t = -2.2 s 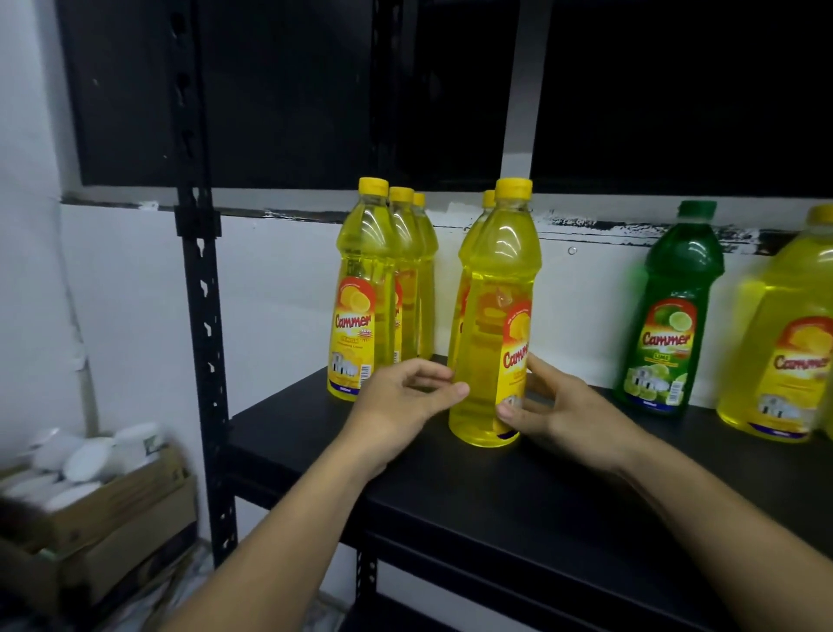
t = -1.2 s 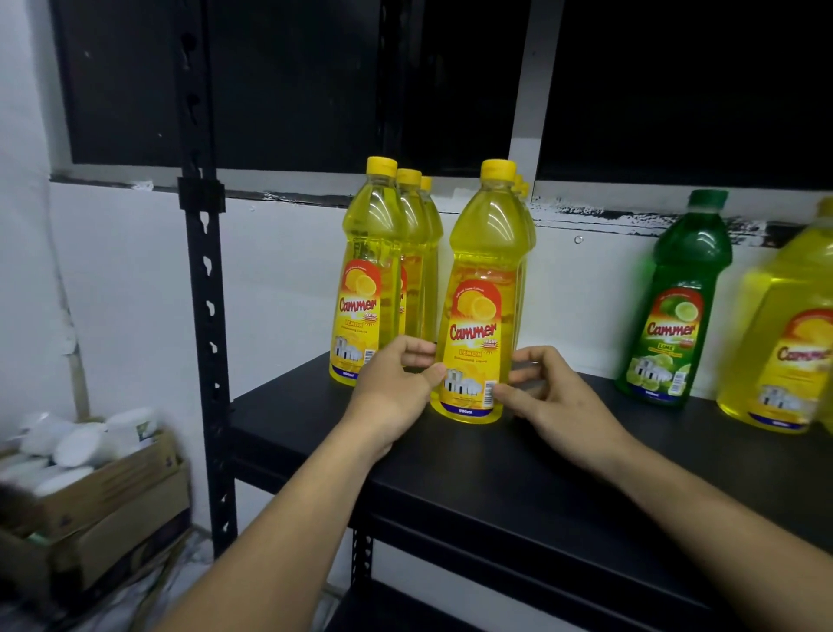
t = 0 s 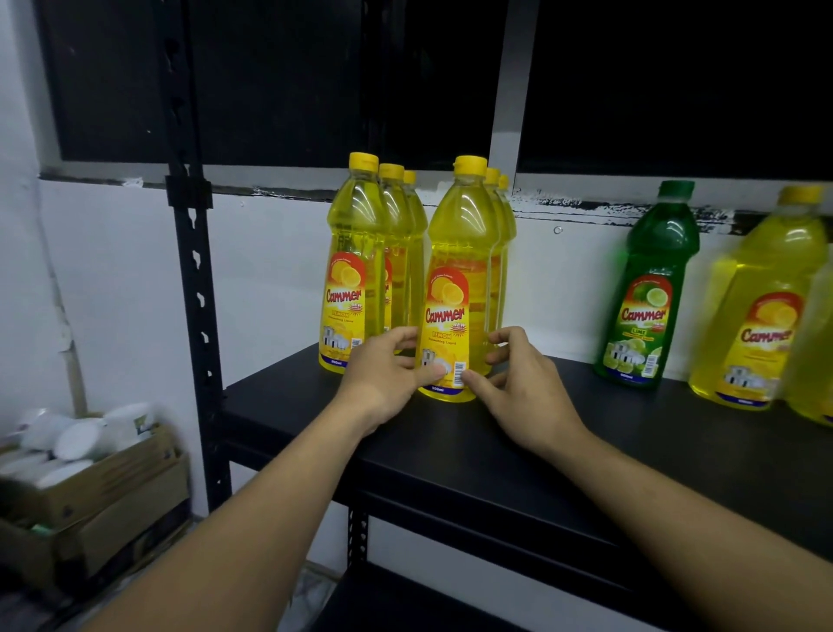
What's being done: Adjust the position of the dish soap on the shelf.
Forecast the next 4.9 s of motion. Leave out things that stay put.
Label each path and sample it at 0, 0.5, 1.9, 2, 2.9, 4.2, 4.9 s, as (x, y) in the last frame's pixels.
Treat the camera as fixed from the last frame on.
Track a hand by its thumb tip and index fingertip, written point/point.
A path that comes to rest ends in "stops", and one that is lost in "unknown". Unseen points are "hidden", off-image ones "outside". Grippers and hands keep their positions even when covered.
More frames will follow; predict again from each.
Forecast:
green dish soap bottle: (651, 289) (651, 289) (653, 285) (652, 286) (609, 285) (592, 278) (592, 278)
left hand: (446, 366)/(424, 326) (446, 364)/(423, 327) (606, 427)/(568, 392) (607, 426)/(569, 392) (609, 427)/(569, 395) (609, 426)/(570, 397) outside
right hand: (464, 368)/(487, 337) (462, 370)/(488, 336) (629, 340)/(676, 307) (631, 341)/(675, 312) (591, 342)/(609, 313) (590, 357)/(629, 320) outside

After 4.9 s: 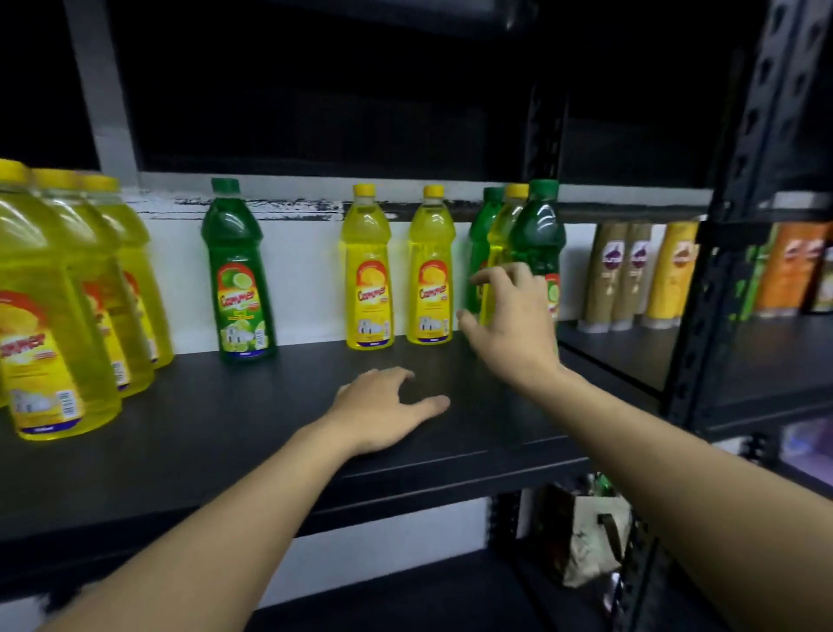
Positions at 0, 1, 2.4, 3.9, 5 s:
green dish soap bottle: (538, 254) (527, 285) (278, 307) (215, 282) (222, 282)
left hand: (447, 402)/(413, 376) (448, 407)/(415, 382) (289, 394)/(246, 327) (226, 339)/(191, 302) (221, 335)/(195, 308)
right hand: (463, 311)/(477, 278) (498, 351)/(539, 320) (300, 411)/(304, 369) (227, 363)/(250, 316) (246, 349)/(261, 330)

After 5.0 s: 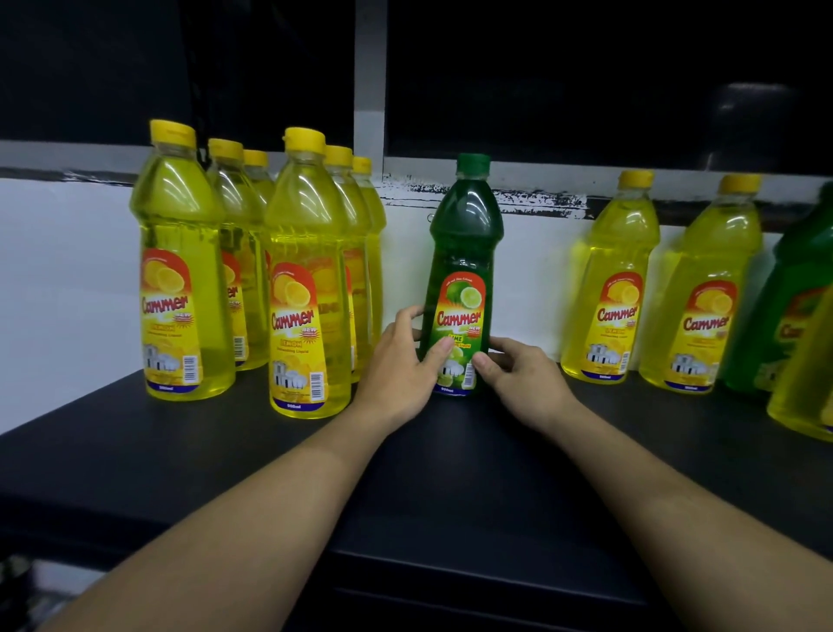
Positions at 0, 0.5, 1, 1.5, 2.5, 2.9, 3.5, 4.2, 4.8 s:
yellow dish soap bottle: (810, 371) (810, 371) (810, 371) (810, 371) (810, 371) outside outside (779, 304) (753, 302)
left hand: (451, 337)/(425, 302) (445, 334)/(422, 295) (442, 331)/(420, 281) (434, 329)/(419, 289) (809, 474)/(722, 415) (790, 483)/(715, 435) stops
right hand: (471, 357)/(480, 337) (458, 376)/(485, 318) (464, 360)/(499, 284) (472, 332)/(500, 287) outside (819, 374)/outside (797, 382)/outside (705, 364)/(797, 343) (828, 353)/outside

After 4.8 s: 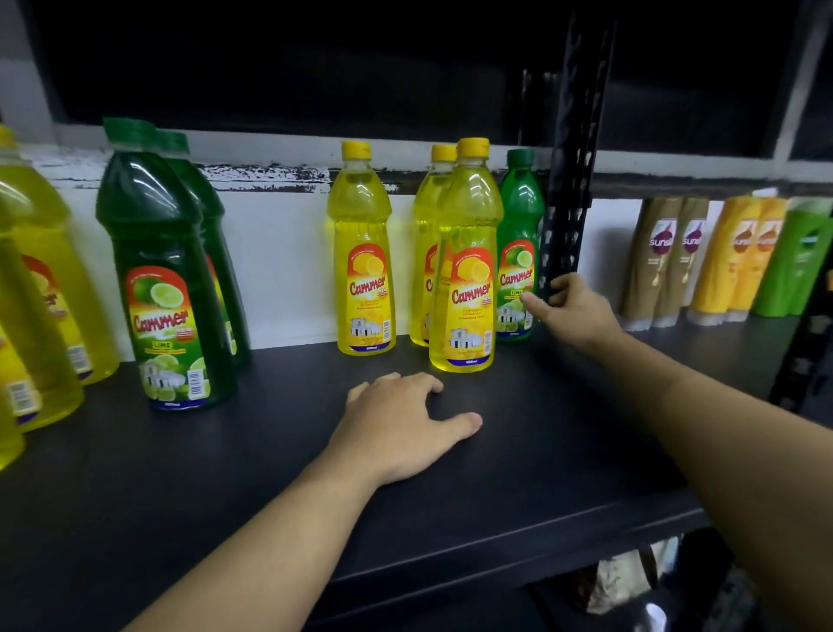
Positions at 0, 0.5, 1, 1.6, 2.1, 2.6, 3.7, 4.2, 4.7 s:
green dish soap bottle: (518, 248) (519, 245) (534, 250) (560, 274) (447, 303) (246, 314) (96, 295) (98, 295) (103, 294)
left hand: (479, 414)/(442, 385) (481, 412)/(443, 382) (480, 412)/(445, 384) (469, 404)/(448, 374) (396, 411)/(363, 340) (239, 413)/(201, 325) (91, 391)/(45, 325) (102, 414)/(53, 330) (104, 416)/(54, 322)
right hand: (521, 294)/(553, 288) (494, 275)/(519, 262) (515, 285)/(533, 270) (546, 327)/(551, 302) (446, 369)/(444, 323) (269, 407)/(279, 338) (88, 424)/(166, 329) (106, 436)/(178, 349) (111, 436)/(181, 354)

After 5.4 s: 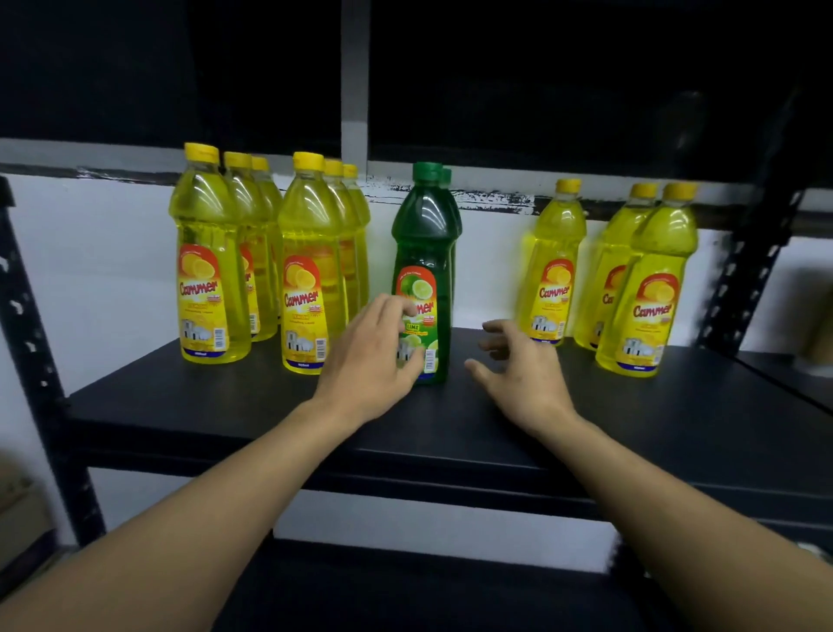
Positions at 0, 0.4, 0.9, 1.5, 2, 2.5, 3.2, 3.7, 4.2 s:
yellow dish soap bottle: (553, 265) (553, 265) (554, 264) (548, 264) (532, 264) (525, 260) (531, 260) (541, 267) (541, 267)
left hand: (424, 346)/(413, 314) (543, 404)/(523, 372) (542, 408)/(523, 381) (543, 410)/(522, 380) (543, 409)/(524, 379) (542, 408)/(523, 376) (543, 408)/(523, 379) (543, 407)/(524, 384) (539, 406)/(518, 384)
right hand: (467, 363)/(484, 329) (573, 361)/(593, 329) (531, 320)/(572, 286) (523, 316)/(570, 280) (509, 321)/(551, 281) (504, 317)/(542, 281) (511, 318)/(556, 280) (649, 308)/(697, 287) (615, 326)/(653, 328)

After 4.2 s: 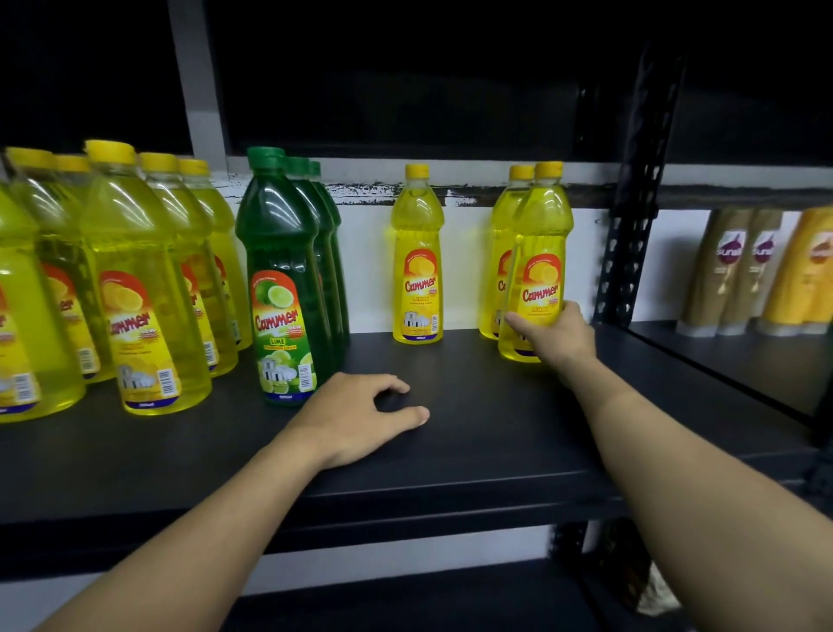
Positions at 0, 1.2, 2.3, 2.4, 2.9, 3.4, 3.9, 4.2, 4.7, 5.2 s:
yellow dish soap bottle: (536, 265) (431, 271) (422, 265) stops
yellow dish soap bottle: (504, 251) (504, 251) (504, 251) (504, 251) (511, 251) (511, 256) (511, 269) (490, 277) (433, 278) (430, 277)
left hand: (427, 411)/(412, 388) (427, 408)/(412, 384) (426, 408)/(412, 385) (426, 408)/(412, 385) (427, 410)/(411, 386) (426, 408)/(412, 386) (426, 408)/(410, 390) (426, 409)/(410, 389) (425, 410)/(403, 387) (425, 409)/(402, 373)
right hand: (508, 312)/(546, 310) (414, 341)/(442, 319) (485, 307)/(482, 297) (501, 289)/(510, 279) (480, 293)/(528, 273) (482, 304)/(529, 284) (482, 328)/(525, 299) (462, 340)/(505, 303) (401, 355)/(447, 309) (415, 358)/(455, 313)

